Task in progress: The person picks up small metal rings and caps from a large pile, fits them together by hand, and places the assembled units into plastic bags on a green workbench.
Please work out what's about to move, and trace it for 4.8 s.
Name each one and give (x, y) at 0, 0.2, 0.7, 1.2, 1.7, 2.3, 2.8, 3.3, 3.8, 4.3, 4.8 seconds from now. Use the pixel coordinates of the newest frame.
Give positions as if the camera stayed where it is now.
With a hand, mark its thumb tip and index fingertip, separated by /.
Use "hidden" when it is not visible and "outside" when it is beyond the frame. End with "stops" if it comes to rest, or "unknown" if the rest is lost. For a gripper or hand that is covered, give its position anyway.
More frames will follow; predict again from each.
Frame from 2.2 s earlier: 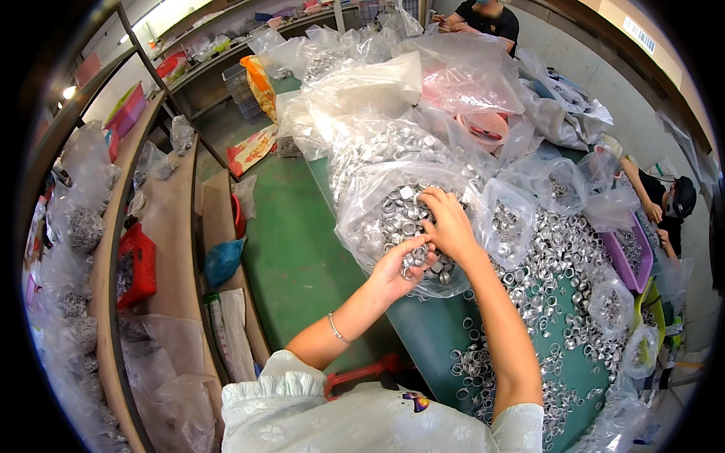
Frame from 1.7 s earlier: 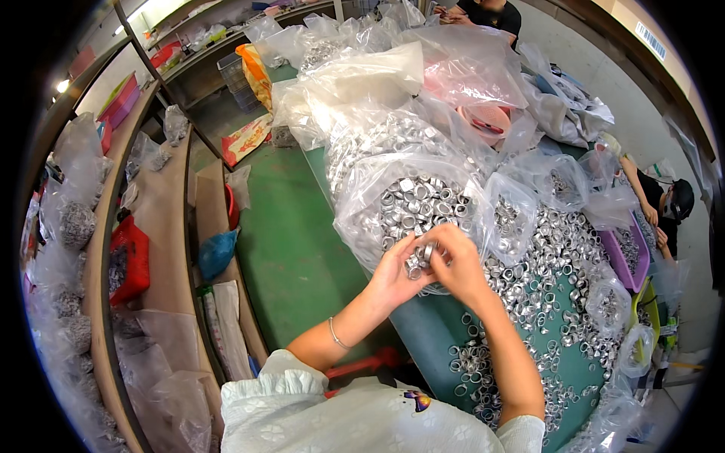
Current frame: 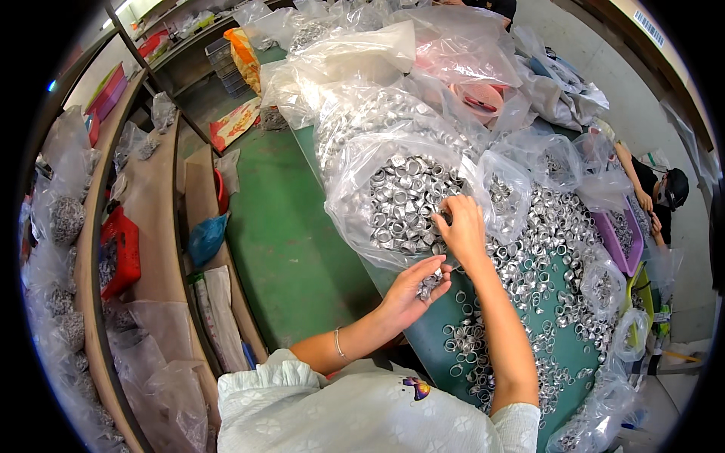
handful of silver rings: (429, 284) (429, 283) (429, 283) (431, 286) (425, 274) (447, 283) (489, 322) (487, 361) (534, 444) hidden hidden
left hand: (433, 262)/(442, 258) (434, 260)/(441, 255) (433, 261)/(441, 256) (434, 265)/(443, 260) (422, 256)/(431, 248) (445, 264)/(454, 255) (503, 324)/(517, 302) (482, 318)/(492, 322) (512, 364)/(525, 364) outside outside
right hand: (437, 217)/(445, 210) (437, 215)/(445, 210) (448, 211)/(450, 209) (440, 208)/(445, 210) (442, 225)/(443, 215) (472, 268)/(474, 254) (498, 296)/(487, 279) (500, 342)/(496, 336) (550, 435)/(546, 431) (590, 422)/(589, 428) (563, 429)/(576, 435)

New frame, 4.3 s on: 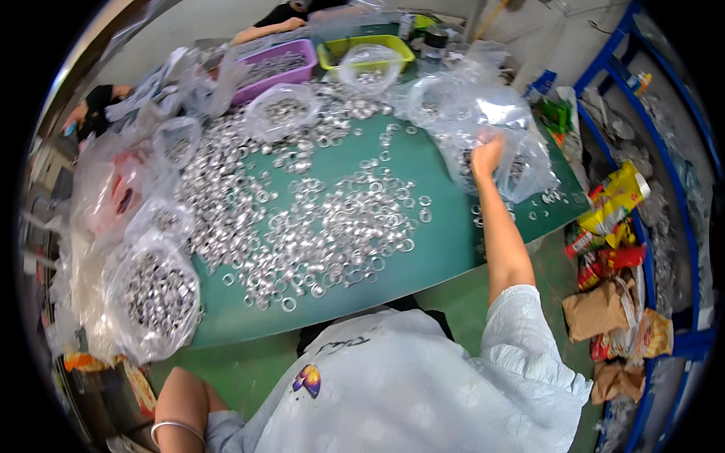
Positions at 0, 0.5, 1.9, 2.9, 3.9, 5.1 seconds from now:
left hand: outside outside (327, 293)/(324, 270) (325, 284)/(308, 257) (260, 277)/(253, 274) (280, 312)/(263, 278)
right hand: (481, 131)/(492, 132) (475, 167)/(492, 151) (390, 265)/(384, 251) (350, 264)/(338, 233) (338, 264)/(324, 248) (321, 266)/(313, 253)

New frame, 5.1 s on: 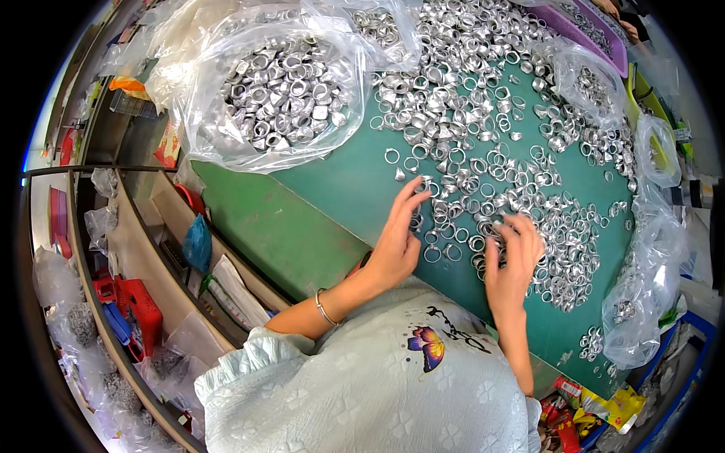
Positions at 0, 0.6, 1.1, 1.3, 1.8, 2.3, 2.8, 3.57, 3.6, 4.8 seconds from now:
left hand: (405, 233)/(429, 194) (408, 218)/(398, 182) (451, 271)/(461, 205) (450, 256)/(463, 190) (489, 249)/(507, 213) (510, 208)/(531, 183) (500, 244)/(526, 229) (546, 210)/(549, 205) (545, 208)/(548, 205) (529, 249)/(553, 242)
right hand: (489, 242)/(498, 229) (501, 263)/(506, 260) (501, 284)/(523, 263) (479, 283)/(492, 260) (493, 271)/(509, 254) (581, 239)/(586, 228) (566, 215)/(573, 219) (573, 219)/(578, 218) (576, 220)/(581, 219) (623, 271)/(607, 283)

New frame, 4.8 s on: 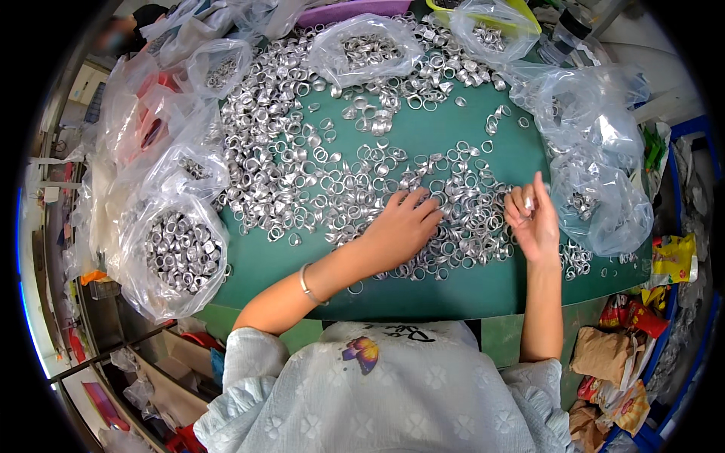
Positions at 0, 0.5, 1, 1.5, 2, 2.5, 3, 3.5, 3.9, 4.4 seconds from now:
small bunch of silver rings: (528, 204) (525, 186) (522, 170) (516, 198) (507, 230) (493, 258) (477, 285) hidden hidden hidden
left hand: (427, 231)/(443, 210) (426, 260)/(442, 227) (426, 188)/(439, 162) (454, 154)/(458, 139) (454, 203)/(464, 194) (430, 187)/(446, 181) (471, 278)/(491, 242) (430, 272)/(444, 238) (410, 265)/(417, 238) (377, 284)/(377, 249)
right hand: (539, 175)/(527, 203) (527, 173)/(531, 161) (522, 146)/(510, 143) (480, 172)/(483, 174) (505, 199)/(489, 199) (504, 214)/(509, 213) (480, 255)/(462, 266) (527, 244)/(533, 241) (520, 227)/(526, 222) (480, 247)/(475, 237)

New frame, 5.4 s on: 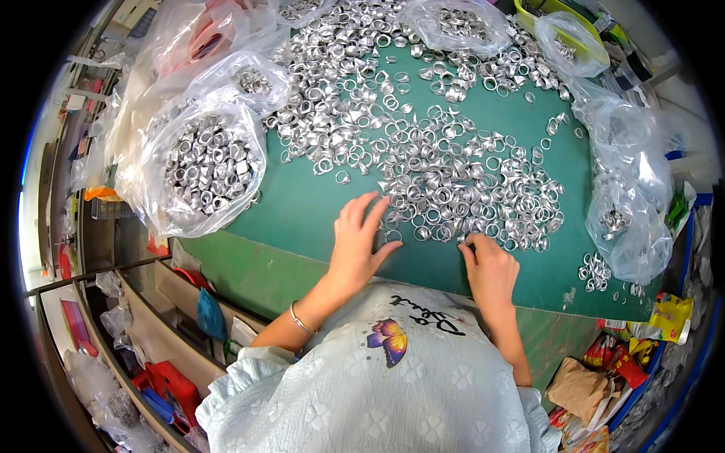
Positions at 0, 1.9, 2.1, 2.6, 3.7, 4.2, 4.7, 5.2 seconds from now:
small bunch of silver rings: hidden hidden (519, 240) (531, 254) hidden hidden hidden hidden
silver metal ring: hidden (482, 246) (482, 246) (482, 246) (482, 246) (472, 261) (458, 269) (433, 269)
left hand: (395, 241)/(390, 201) (401, 220)/(409, 195) (401, 232)/(414, 218) (397, 228)/(410, 221) (394, 244)/(404, 230) (435, 273)/(444, 252) (450, 285)/(460, 259) (429, 258)/(441, 260)
right hand: (463, 245)/(471, 244) (501, 198)/(492, 193) (526, 212)/(514, 214) (546, 246)/(536, 243) (560, 246)/(564, 236) (475, 266)/(472, 261) (472, 264)/(458, 265) (506, 254)/(511, 250)

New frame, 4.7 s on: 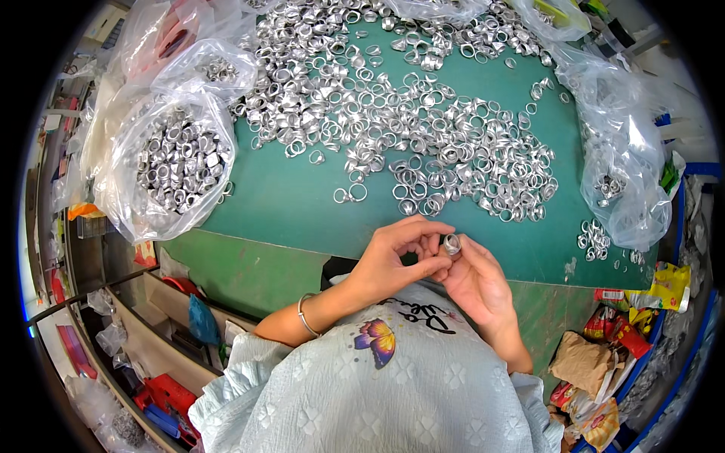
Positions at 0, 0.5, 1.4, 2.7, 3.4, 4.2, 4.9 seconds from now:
silver metal ring: (451, 243) (423, 247) (448, 249) hidden hidden hidden hidden
left hand: (443, 262)/(452, 233) (418, 235)/(431, 236) (465, 254)/(466, 249) (459, 230)/(475, 215) (462, 208)/(484, 187) (497, 161)/(509, 149) (512, 152)/(512, 150)
right hand: (466, 237)/(451, 240) (500, 226)/(506, 221) (466, 245)/(458, 243) (483, 217)/(502, 191) (517, 209)/(498, 195) (517, 164)/(525, 156) (565, 162)/(547, 162)

